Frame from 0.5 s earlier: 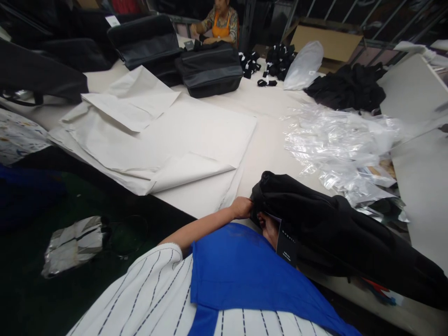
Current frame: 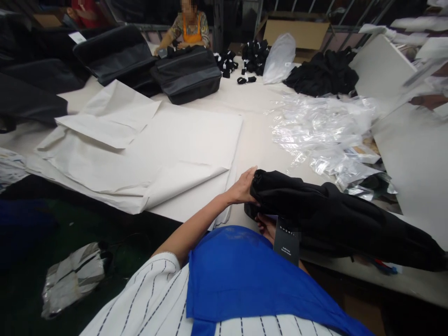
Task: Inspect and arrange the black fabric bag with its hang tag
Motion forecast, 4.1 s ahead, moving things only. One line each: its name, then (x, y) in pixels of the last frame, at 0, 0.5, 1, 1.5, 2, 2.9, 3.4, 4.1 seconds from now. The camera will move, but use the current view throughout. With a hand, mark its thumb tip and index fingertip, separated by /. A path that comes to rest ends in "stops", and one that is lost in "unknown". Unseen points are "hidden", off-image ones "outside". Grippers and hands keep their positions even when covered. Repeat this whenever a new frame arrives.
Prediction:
black fabric bag with hang tag: (336, 219) (338, 216) (310, 182) (280, 150) (281, 152) (282, 153) (287, 154) (282, 158)
left hand: (259, 207)/(256, 168) (280, 186)/(279, 172) (271, 163)/(263, 160) (262, 171)/(254, 166) (265, 167)/(257, 163) (265, 168)/(258, 162) (265, 167)/(258, 161) (270, 172)/(263, 167)
right hand: (257, 214)/(258, 217) (257, 209)/(256, 216) (259, 211)/(263, 210) (250, 206)/(254, 202) (255, 198)/(254, 199) (258, 197)/(254, 200) unknown

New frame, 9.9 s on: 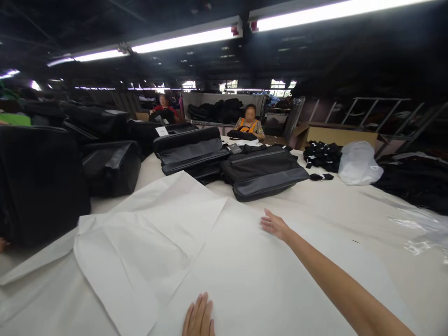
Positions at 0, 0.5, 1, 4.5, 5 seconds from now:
black fabric bag with hang tag: (265, 173) (264, 173) (402, 322) hidden hidden
right hand: (266, 209)/(265, 215) (262, 181)/(263, 184) outside unknown

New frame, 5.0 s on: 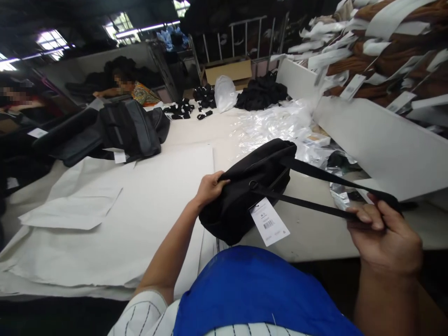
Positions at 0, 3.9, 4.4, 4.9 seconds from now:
black fabric bag with hang tag: (246, 189) (279, 204) (266, 230) (261, 233)
right hand: (380, 203)/(372, 201) (346, 217)/(334, 197) (341, 193)/(318, 190) (313, 197)/(303, 201)

